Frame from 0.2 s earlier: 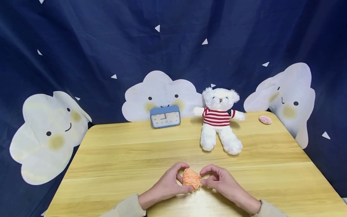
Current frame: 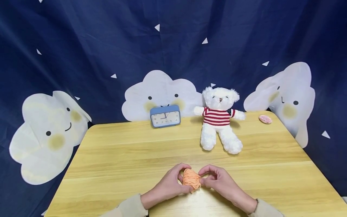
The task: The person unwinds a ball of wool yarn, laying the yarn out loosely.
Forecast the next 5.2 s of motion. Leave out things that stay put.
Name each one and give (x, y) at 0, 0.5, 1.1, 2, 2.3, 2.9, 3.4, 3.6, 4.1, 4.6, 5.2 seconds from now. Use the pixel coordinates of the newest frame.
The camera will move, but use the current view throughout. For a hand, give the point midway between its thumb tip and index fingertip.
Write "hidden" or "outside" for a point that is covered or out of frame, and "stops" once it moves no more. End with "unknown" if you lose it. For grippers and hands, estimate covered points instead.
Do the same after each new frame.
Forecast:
orange ball of wool yarn: (191, 179) (188, 180) (182, 171) (176, 165) (176, 164) (176, 163) (178, 166) (178, 166) (180, 163) stops
left hand: (191, 180) (189, 180) (187, 171) (181, 163) (181, 161) (181, 164) (184, 167) (184, 164) stops
right hand: (199, 179) (200, 175) (211, 168) (232, 164) (239, 164) (253, 164) (255, 164) (255, 165) (257, 168) (256, 166) (204, 163)

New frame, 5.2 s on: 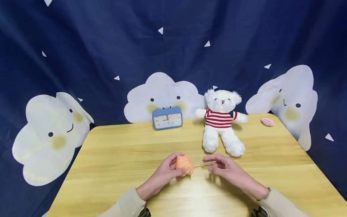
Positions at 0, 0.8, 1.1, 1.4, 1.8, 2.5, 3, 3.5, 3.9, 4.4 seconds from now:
orange ball of wool yarn: (184, 165) (179, 165) (177, 164) (175, 166) (171, 161) (172, 159) (170, 159) (174, 159) stops
left hand: (185, 164) (184, 164) (183, 162) (181, 159) (178, 158) (177, 157) (174, 155) (175, 155) stops
right hand: (206, 165) (204, 165) (214, 164) (221, 164) (234, 163) (250, 164) (258, 167) (257, 168) (254, 165) (216, 158)

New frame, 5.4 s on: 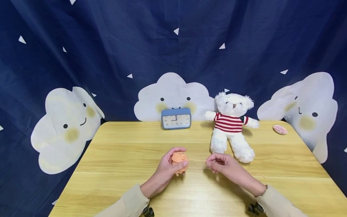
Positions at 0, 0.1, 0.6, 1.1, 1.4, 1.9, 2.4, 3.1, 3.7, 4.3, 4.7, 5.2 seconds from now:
orange ball of wool yarn: (179, 161) (179, 160) (178, 159) (174, 158) (171, 156) (167, 156) (168, 155) (170, 154) (170, 152) (170, 153) (168, 151) (166, 157)
left hand: (186, 157) (185, 157) (183, 158) (178, 155) (175, 154) (170, 153) (171, 152) (174, 151) (173, 149) (173, 148) (170, 148) (169, 153)
right hand: (207, 165) (211, 164) (229, 160) (246, 161) (256, 162) (269, 168) (263, 165) (203, 166) (195, 175) (191, 174) (193, 176) (220, 156)

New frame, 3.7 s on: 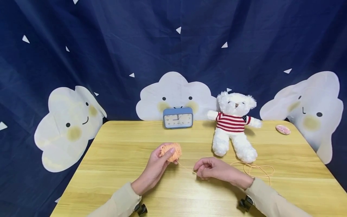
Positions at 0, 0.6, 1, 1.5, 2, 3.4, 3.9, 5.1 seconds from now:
orange ball of wool yarn: (171, 152) (172, 152) (169, 151) (168, 156) (162, 155) (163, 150) (161, 148) (161, 145)
left hand: (174, 148) (174, 148) (172, 147) (171, 153) (164, 152) (160, 147) (157, 144) (158, 141)
right hand: (197, 175) (193, 174) (195, 176) (222, 156) (245, 158) (266, 170) (266, 169) (249, 159)

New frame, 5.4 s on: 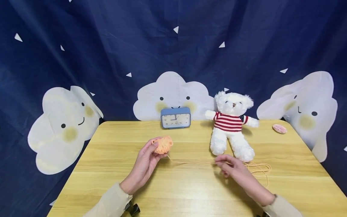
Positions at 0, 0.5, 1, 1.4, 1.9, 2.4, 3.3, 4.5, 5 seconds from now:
orange ball of wool yarn: (163, 145) (163, 145) (164, 144) (163, 145) (162, 150) (157, 150) (153, 150) (149, 148) (151, 147)
left hand: (159, 141) (164, 144) (164, 143) (163, 143) (162, 147) (158, 148) (153, 148) (148, 146) (151, 145)
right hand: (216, 163) (187, 163) (185, 170) (192, 168) (209, 153) (228, 149) (262, 155) (269, 162) (263, 159)

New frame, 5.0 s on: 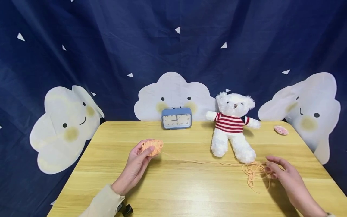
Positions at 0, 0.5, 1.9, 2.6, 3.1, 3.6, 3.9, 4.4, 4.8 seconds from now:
left hand: (152, 145) (153, 144) (154, 143) (153, 145) (152, 148) (152, 149) (150, 148) (147, 146) (145, 148)
right hand: (264, 160) (225, 158) (188, 163) (184, 161) (206, 147) (222, 143) (228, 145) (250, 150) (267, 152)

